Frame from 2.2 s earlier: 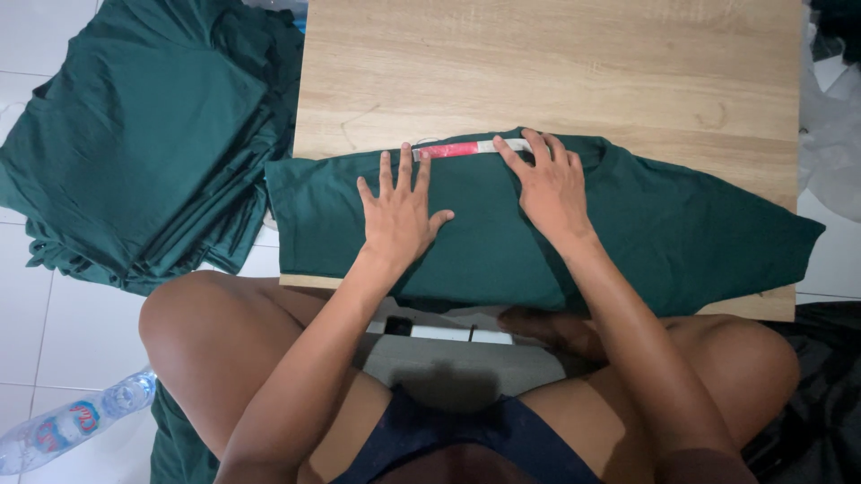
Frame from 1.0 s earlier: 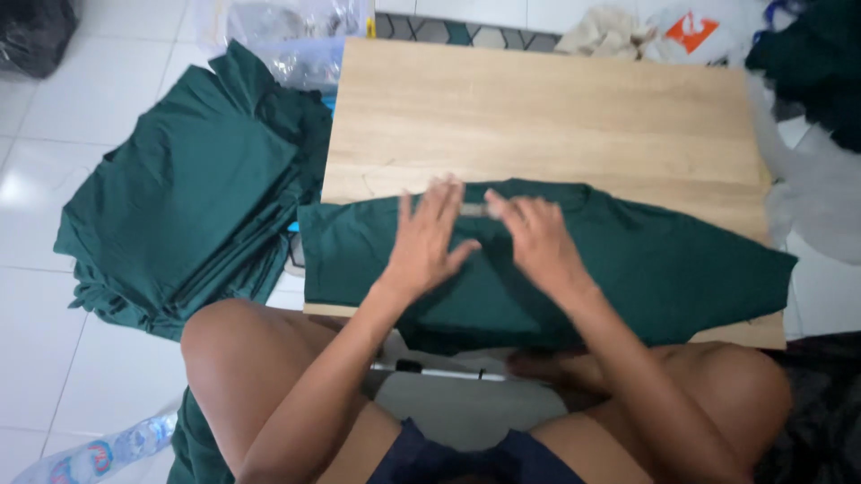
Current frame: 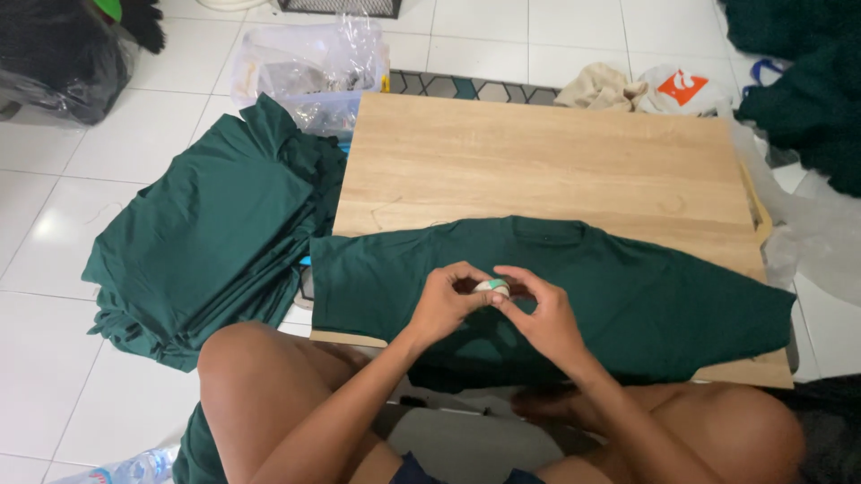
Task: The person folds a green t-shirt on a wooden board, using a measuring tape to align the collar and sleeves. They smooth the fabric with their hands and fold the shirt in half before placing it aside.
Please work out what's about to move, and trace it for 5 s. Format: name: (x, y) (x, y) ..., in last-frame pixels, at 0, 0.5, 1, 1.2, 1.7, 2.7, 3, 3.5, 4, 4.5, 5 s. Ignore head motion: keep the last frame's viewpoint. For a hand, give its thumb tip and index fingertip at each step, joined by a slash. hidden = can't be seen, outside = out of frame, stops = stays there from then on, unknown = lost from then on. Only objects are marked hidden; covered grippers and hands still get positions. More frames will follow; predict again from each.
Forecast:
green t-shirt: (552, 298) (544, 297) (579, 300) (578, 297) (528, 293) (512, 307) (501, 307) stops
multicolored measuring tape: (494, 288) (459, 283) (464, 289) (464, 286) (409, 279) (422, 303) (441, 293) (468, 281) (468, 281) (470, 281) (481, 271)
left hand: (501, 300)/(495, 283) (466, 271)/(457, 274) (469, 274)/(454, 286) (469, 270)/(454, 283) (413, 262)/(401, 270) (436, 302)/(425, 298) (451, 296)/(436, 292) (475, 282)/(466, 276) (477, 282)/(467, 275) (483, 282)/(469, 273) (494, 276)/(485, 265)
right hand: (492, 301)/(495, 272) (530, 295)/(560, 250) (574, 274)/(617, 214) (574, 274)/(624, 223) (529, 298)/(565, 239) (538, 318)/(568, 261) (533, 300)/(548, 257) (524, 288)/(543, 239) (510, 288)/(535, 240) (508, 287)/(539, 236) (496, 291)/(513, 239)

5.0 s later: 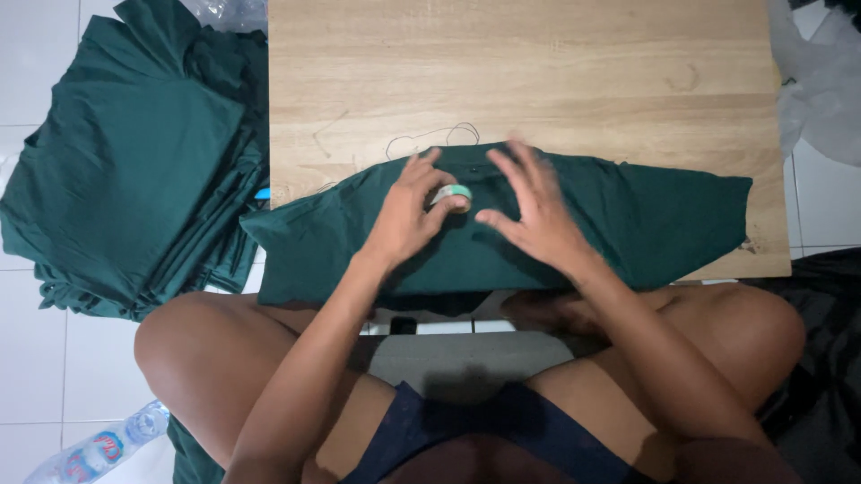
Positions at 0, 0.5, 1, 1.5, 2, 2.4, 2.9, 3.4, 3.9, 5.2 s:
multicolored measuring tape: (453, 198) (473, 179) (492, 168) (477, 173) (482, 159) (481, 157) (479, 153) (481, 149) (485, 149) (488, 146)
left hand: (469, 203)/(458, 189) (444, 187)/(441, 175) (418, 176)/(421, 169) (420, 179)/(419, 172) (427, 181)/(435, 166) (434, 189)/(437, 164) (456, 205)/(434, 155) (459, 203)/(437, 149) stops
right hand: (473, 219)/(489, 152) (509, 185)/(506, 165) (561, 176)/(561, 158) (521, 175)/(525, 161) (528, 164)/(523, 150) (534, 160)/(518, 149) (535, 152)/(528, 149) (541, 152)/(529, 154) (549, 156)/(531, 152) (552, 154)/(530, 151)

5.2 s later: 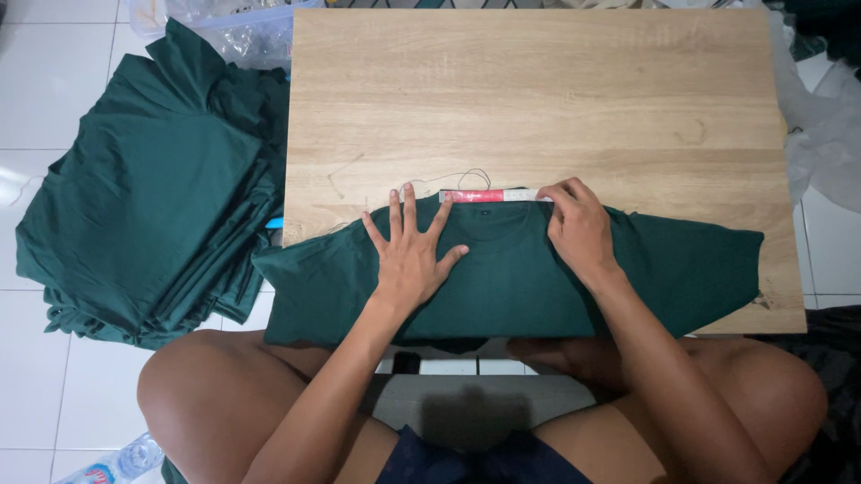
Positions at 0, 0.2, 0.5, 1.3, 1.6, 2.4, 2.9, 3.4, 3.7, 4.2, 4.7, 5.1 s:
green t-shirt: (498, 272) (498, 272) (498, 272) (498, 272) (498, 272) (498, 272) (491, 275) (547, 256) (536, 267) (580, 244) (586, 246) (583, 235)
multicolored measuring tape: (498, 195) (498, 196) (497, 196) (498, 196) (498, 196) (517, 192) (562, 185) (653, 151) (580, 178) (590, 163) (561, 177) (510, 241)
left hand: (469, 248)/(450, 197) (468, 249)/(449, 197) (468, 250)/(450, 196) (469, 251)/(450, 198) (470, 251)/(451, 198) (469, 253)/(441, 191) (428, 294)/(381, 234) (447, 288)/(428, 219) (440, 297)/(423, 229) (438, 292)/(416, 223) (427, 290)/(389, 227) (418, 263)/(393, 196)
right hand: (561, 204)/(539, 200) (561, 204)/(540, 201) (561, 203)/(540, 201) (558, 205)/(541, 201) (557, 205)/(540, 202) (566, 241)/(562, 227) (558, 241)/(553, 224) (647, 188)/(647, 174) (566, 209)/(557, 199) (585, 197)/(578, 184) (549, 197)/(538, 179) (504, 261)/(484, 236)

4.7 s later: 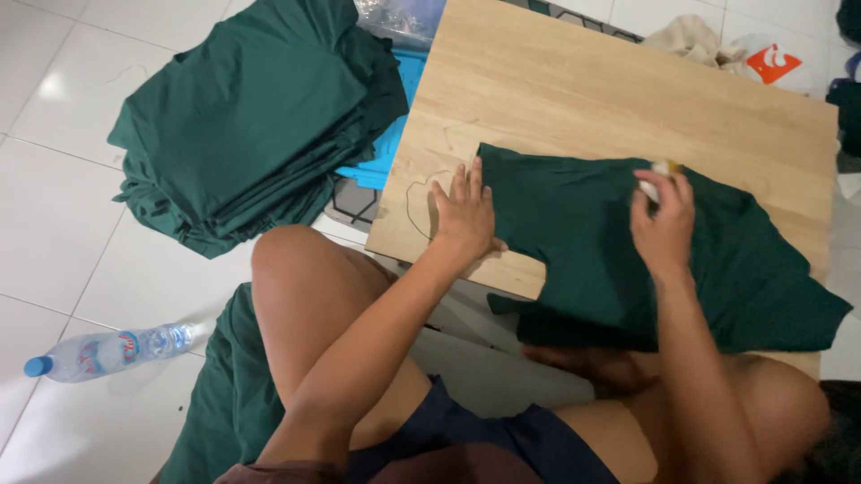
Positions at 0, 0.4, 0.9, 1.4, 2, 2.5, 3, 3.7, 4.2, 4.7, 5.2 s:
multicolored measuring tape: (658, 180) (621, 208) (550, 230) (554, 229) (546, 225) (551, 229) (560, 228) (562, 238) (549, 229) (559, 246) (549, 250)
left hand: (505, 249)/(486, 187) (502, 225)/(500, 160) (567, 258)/(564, 248) (532, 228)/(536, 192) (546, 238)/(561, 206) (550, 253)/(563, 219) (556, 224)/(537, 203) (569, 251)/(569, 229) (552, 219)/(552, 204) (564, 244)/(562, 231) (556, 259)/(552, 241)
right hand: (640, 195)/(636, 177) (607, 226)/(600, 198) (529, 267)/(547, 212) (573, 252)/(578, 232) (538, 260)/(549, 233) (545, 255)/(554, 232) (563, 250)/(571, 233) (540, 268)/(580, 211) (541, 254)/(552, 239) (574, 251)/(573, 242) (553, 256)/(558, 240)

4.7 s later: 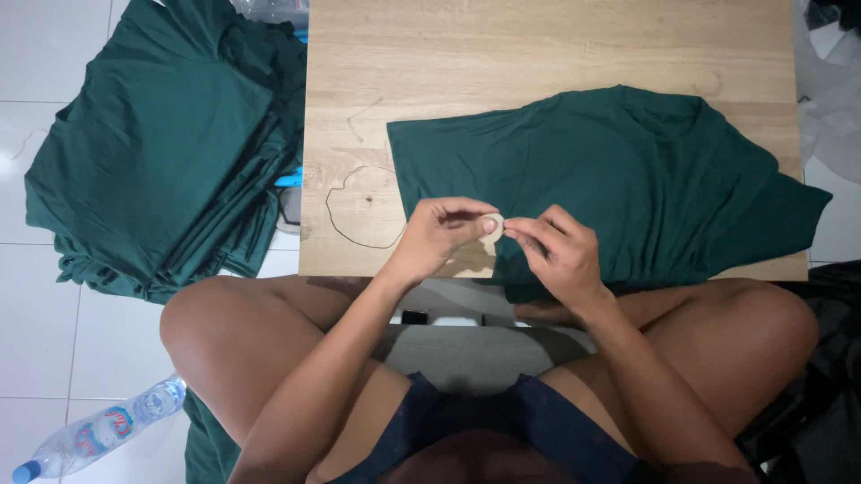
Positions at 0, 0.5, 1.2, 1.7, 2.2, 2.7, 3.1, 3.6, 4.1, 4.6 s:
multicolored measuring tape: (492, 227) (487, 231) (521, 241) (507, 235) (502, 211) (484, 215) (493, 225) (497, 231) (498, 228) (491, 232)
left hand: (497, 225)/(495, 208) (499, 237)/(493, 216) (508, 275)/(493, 278) (496, 261)/(477, 246) (480, 222)/(480, 209) (482, 223)/(477, 197) (487, 228)/(490, 206) (492, 227)/(498, 209) (502, 236)/(496, 186) (500, 242)/(500, 213)
right hand: (510, 229)/(505, 221) (491, 239)/(491, 221) (511, 238)/(526, 233) (523, 230)/(524, 218) (529, 216)/(524, 209) (503, 229)/(500, 226) (505, 226)/(501, 224) (502, 239)/(487, 222) (512, 224)/(494, 217) (505, 231)/(491, 227)

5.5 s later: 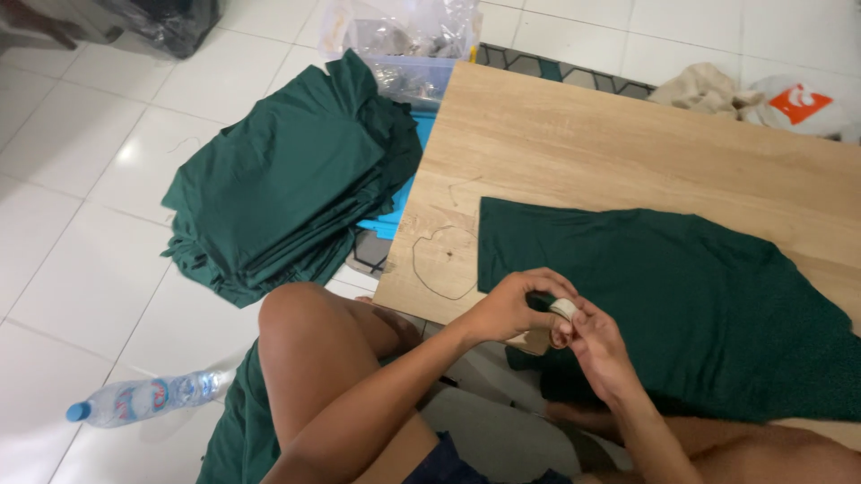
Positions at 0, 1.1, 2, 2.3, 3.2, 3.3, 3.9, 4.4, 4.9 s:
multicolored measuring tape: (564, 311) (571, 324) (553, 295) (554, 305) (563, 305) (557, 302) (555, 303) (542, 290) (516, 282)
left hand: (568, 323)/(575, 307) (580, 338)/(584, 321) (565, 306)/(564, 286) (575, 316)/(576, 305) (565, 326)/(578, 291) (565, 324)/(579, 286) (544, 309)/(579, 270) (540, 264)/(555, 240) (505, 229)/(518, 212)
right hand: (573, 310)/(557, 304) (577, 314)/(553, 299) (564, 307)/(558, 313) (562, 308)/(559, 312) (570, 299)/(563, 293) (562, 302)/(560, 291) (557, 306)/(536, 300) (534, 314)/(515, 317) (520, 315)/(503, 329)

